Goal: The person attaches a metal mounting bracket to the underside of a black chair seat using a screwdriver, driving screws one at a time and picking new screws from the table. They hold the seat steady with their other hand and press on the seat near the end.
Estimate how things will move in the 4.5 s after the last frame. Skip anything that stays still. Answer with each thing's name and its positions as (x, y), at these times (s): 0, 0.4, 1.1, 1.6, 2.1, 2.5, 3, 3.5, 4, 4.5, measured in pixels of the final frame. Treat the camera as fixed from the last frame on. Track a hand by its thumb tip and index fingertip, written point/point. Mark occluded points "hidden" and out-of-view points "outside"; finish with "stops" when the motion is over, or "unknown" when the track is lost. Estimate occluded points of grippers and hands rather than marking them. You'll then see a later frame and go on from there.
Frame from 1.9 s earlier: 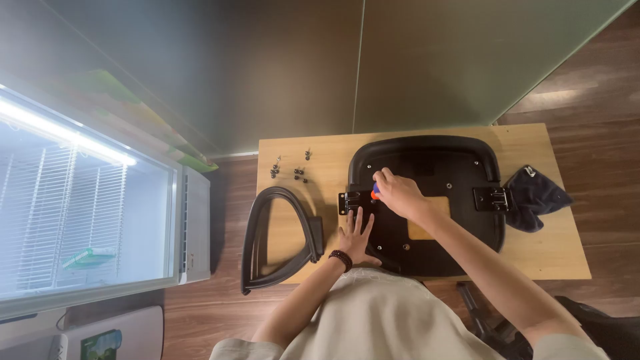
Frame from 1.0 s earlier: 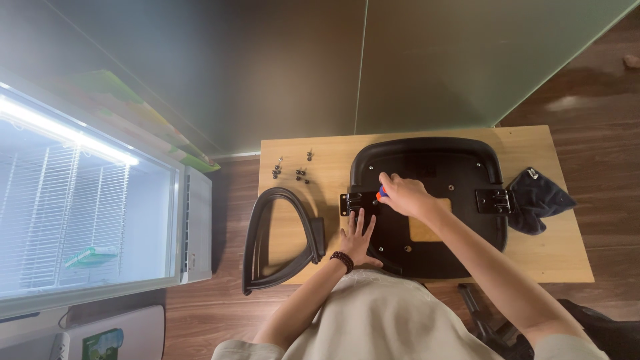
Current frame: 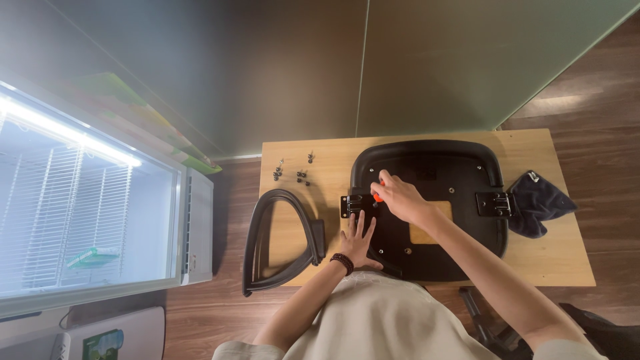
right hand: (390, 196)/(377, 192) (377, 203)/(367, 189) (371, 194)/(369, 172) (378, 202)/(361, 182) (377, 189)/(385, 179) (372, 195)/(384, 171) (381, 201)/(383, 182) (378, 193)/(387, 186) (391, 199)/(382, 188) (381, 199)/(370, 183)

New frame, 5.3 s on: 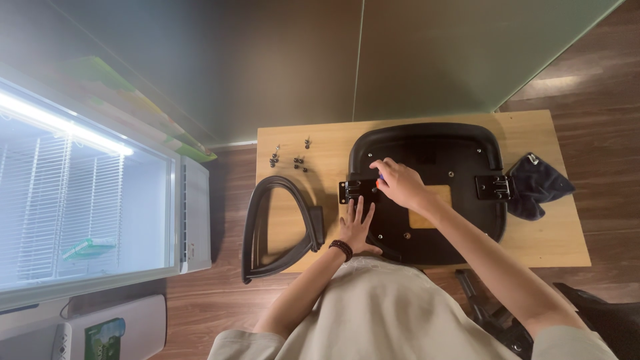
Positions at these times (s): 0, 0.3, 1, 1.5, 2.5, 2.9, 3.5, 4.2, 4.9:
orange and blue screwdriver: (381, 180) (379, 183) (379, 178) (376, 185) (373, 188) (372, 189) (378, 186) (391, 198) (390, 230)
left hand: (379, 255)/(373, 203) (379, 255)/(373, 203) (379, 255)/(372, 203) (380, 256)/(373, 204) (378, 254)/(374, 205) (372, 201)/(366, 190) (379, 198)/(372, 188) (355, 180)/(357, 182) (315, 158)/(318, 159)
right hand: (378, 181)/(373, 166) (381, 190)/(369, 173) (382, 180)/(376, 173) (380, 187)/(369, 176) (371, 188)/(359, 184) (381, 193)/(363, 189) (388, 191)/(371, 186) (393, 184)/(384, 174) (381, 206)/(367, 196)

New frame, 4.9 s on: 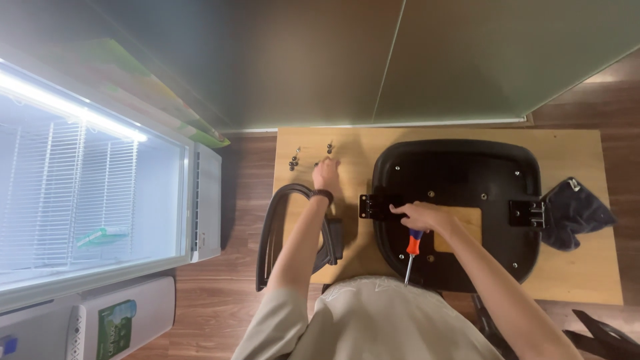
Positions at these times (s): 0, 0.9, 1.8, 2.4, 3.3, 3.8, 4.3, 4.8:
orange and blue screwdriver: (413, 246) (414, 246) (416, 237) (408, 245) (404, 242) (412, 235) (532, 205) (542, 208)
black metal mounting bracket: (379, 207) (379, 207) (287, 239) (292, 228) (290, 228) (292, 223) stops
left hand: (336, 162)/(339, 162) (380, 204)/(363, 185) (285, 235)/(283, 234) (289, 225)/(288, 224) (299, 241)/(271, 228) (301, 240)/(277, 231) (389, 235)/(383, 217) (447, 260)/(460, 229)
right hand: (405, 220)/(390, 207) (408, 222)/(391, 207) (414, 213)/(397, 200) (409, 221)/(391, 200) (411, 219)/(396, 204) (423, 215)/(416, 206) (552, 202)/(552, 200) (546, 205)/(556, 196)

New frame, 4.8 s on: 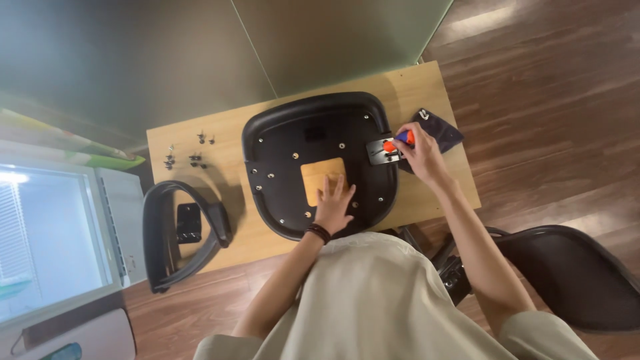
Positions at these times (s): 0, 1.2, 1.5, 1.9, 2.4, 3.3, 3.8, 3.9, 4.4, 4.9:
right hand: (393, 142)/(400, 132) (381, 140)/(394, 135) (385, 144)/(394, 135) (389, 144)/(383, 128) (389, 140)/(385, 129) (394, 132)/(391, 121) (376, 148)/(372, 134) (376, 134)/(376, 120) (388, 151)/(376, 138) (386, 131)/(381, 121)

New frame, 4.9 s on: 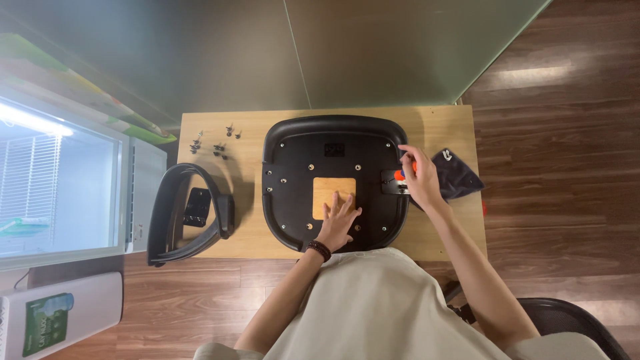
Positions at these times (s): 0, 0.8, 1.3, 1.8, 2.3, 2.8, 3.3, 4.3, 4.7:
right hand: (404, 157)/(400, 147) (405, 174)/(415, 162) (407, 156)/(421, 163) (401, 166)/(418, 162) (413, 169)/(414, 155) (402, 154)/(416, 164) (407, 171)/(409, 155) (411, 172)/(420, 162) (419, 182)/(413, 168)

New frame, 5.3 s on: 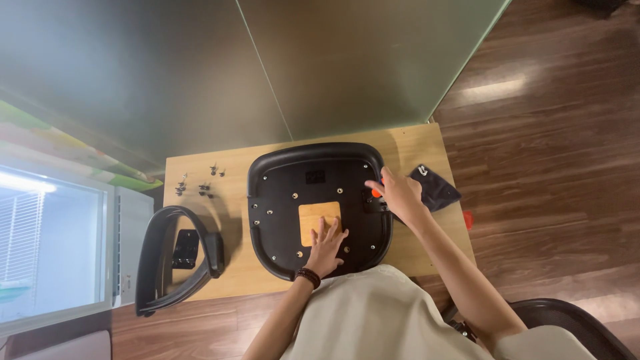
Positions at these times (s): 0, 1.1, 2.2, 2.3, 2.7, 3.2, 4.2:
right hand: (366, 188)/(387, 181) (380, 185)/(388, 166) (379, 182)/(383, 171) (383, 181)/(391, 168) (383, 179)/(387, 167) (383, 176)/(384, 168) (382, 181)/(382, 170)

